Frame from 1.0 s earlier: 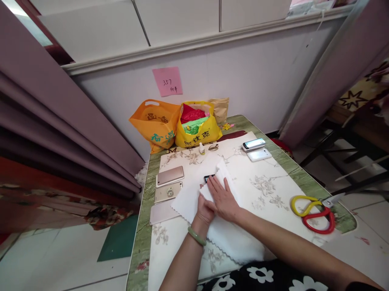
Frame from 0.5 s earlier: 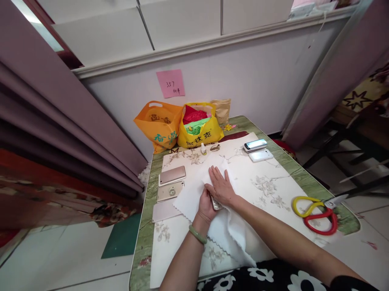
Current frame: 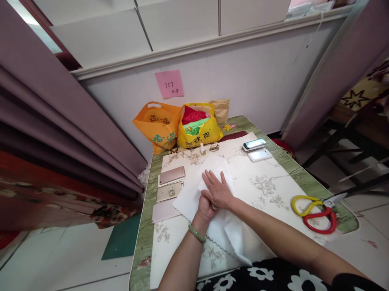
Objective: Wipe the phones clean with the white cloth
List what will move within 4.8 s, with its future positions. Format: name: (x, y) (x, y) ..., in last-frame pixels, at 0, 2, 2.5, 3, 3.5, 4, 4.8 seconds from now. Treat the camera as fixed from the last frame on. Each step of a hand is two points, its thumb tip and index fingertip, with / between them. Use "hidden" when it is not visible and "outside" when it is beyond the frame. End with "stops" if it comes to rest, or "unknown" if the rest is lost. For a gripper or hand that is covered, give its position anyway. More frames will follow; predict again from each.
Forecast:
white cloth: (224, 222) (219, 228) (224, 222) (223, 223) (227, 219) (212, 212) (227, 221)
gold keypad phone: hidden (211, 184) (214, 200) (214, 196) (214, 191) (215, 193) (216, 196)
right hand: (202, 191)/(202, 175) (208, 202)/(210, 182) (208, 188)/(210, 172) (205, 194)/(202, 179) (227, 172)/(222, 171) (212, 195)/(204, 189) (216, 178)/(217, 167)

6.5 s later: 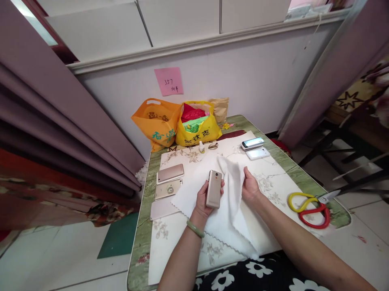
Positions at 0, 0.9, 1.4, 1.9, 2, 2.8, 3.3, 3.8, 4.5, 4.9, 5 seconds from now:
gold keypad phone: (214, 188) (213, 191) (213, 192) (214, 188) (215, 189) (262, 151) (256, 151) stops
right hand: (244, 166)/(230, 169) (207, 180)/(204, 171) (233, 175)/(229, 171) (240, 187)/(238, 190) (229, 192)/(227, 198) (260, 154)/(262, 158) (247, 153)/(251, 157) (245, 155)/(247, 158) (246, 153)/(246, 159) (246, 168)/(248, 165) (242, 187)/(244, 173)

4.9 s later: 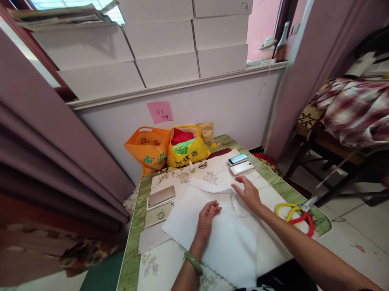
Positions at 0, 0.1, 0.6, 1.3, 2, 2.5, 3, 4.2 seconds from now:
white cloth: (220, 230) (222, 233) (216, 237) (217, 233) (209, 241) (213, 239) stops
pale pink smartphone with white front: (154, 237) (154, 237) (154, 237) (154, 237) (154, 237) (157, 239) hidden (201, 198)
left hand: (213, 206)/(217, 203) (223, 215)/(225, 208) (239, 246)/(236, 220) (240, 245)/(236, 222) (232, 239)/(230, 225) (155, 254)/(152, 234) unknown
right hand: (234, 185)/(236, 181) (232, 205)/(233, 189) (244, 192)/(246, 197) (252, 193)/(254, 193) (226, 212)/(227, 212) stops

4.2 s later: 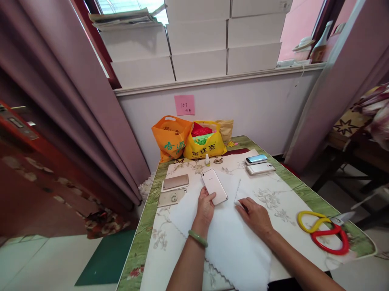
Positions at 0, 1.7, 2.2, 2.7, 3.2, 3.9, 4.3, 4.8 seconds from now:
pale pink smartphone with white front: (215, 187) (207, 192) (213, 194) stops
small spray bottle: (207, 160) (222, 173) (237, 195) (234, 195) stops
left hand: (217, 193)/(210, 184) (201, 184)/(210, 183) (203, 185)/(220, 187) (206, 186)/(223, 189) (207, 186)/(223, 189) (209, 187)/(224, 190) stops
right hand: (238, 206)/(239, 206) (222, 172)/(223, 163) (237, 190)/(231, 178) (231, 197)/(229, 185) (230, 199)/(228, 184) (231, 198)/(228, 186) (231, 198)/(228, 185) (232, 198)/(229, 183)

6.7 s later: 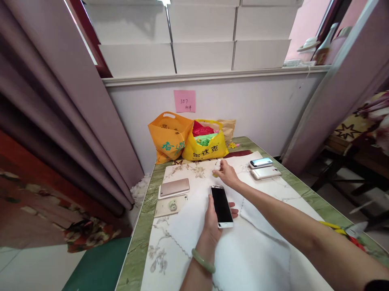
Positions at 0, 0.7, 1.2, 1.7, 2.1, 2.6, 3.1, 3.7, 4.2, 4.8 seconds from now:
white cloth: (235, 242) (235, 242) (235, 242) (245, 252) (252, 248) (240, 250) (240, 249) (240, 246) (238, 247) (236, 250)
pale pink smartphone with white front: (222, 206) (221, 206) (226, 212) (232, 202) (236, 205) (233, 205) (231, 207) (231, 204) (233, 194) (230, 197)
small spray bottle: (217, 168) (204, 167) stops
left hand: (211, 195)/(229, 200) (210, 194)/(230, 201) (216, 201)/(236, 208) (220, 193)/(236, 193) (225, 195)/(239, 195) (227, 195)/(240, 194) (229, 195)/(241, 192) (229, 195)/(240, 194) (231, 196)/(243, 196) (226, 195)/(245, 198)
right hand: (214, 171)/(217, 165) (220, 169)/(220, 165) (258, 221)/(255, 219) (288, 200)/(284, 199) (287, 196)/(282, 196) (246, 214)/(239, 199) (235, 211)/(234, 190) (241, 213)/(238, 193) (241, 226)/(234, 204) (245, 239)/(231, 222)

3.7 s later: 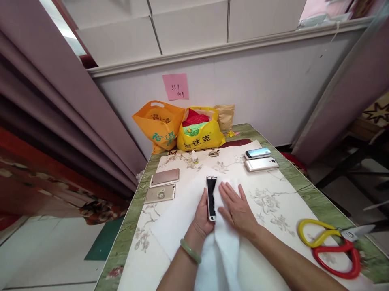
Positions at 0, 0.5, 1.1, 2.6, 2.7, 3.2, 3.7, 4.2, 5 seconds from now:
pale pink smartphone with white front: (211, 198) (215, 188) (210, 191) (216, 201) (215, 194) (217, 212) (215, 202) (212, 194) (218, 199)
left hand: (210, 189)/(223, 188) (212, 190)/(225, 191) (207, 189)/(226, 194) (213, 191)/(227, 193) (210, 189)/(226, 194) (219, 194)/(232, 197) unknown
right hand: (220, 208)/(218, 188) (217, 220)/(210, 199) (218, 233)/(205, 217) (228, 206)/(220, 196) (222, 221)/(215, 216) (226, 201)/(225, 186) (219, 225)/(208, 211) (219, 225)/(208, 212) (239, 200)/(234, 192)

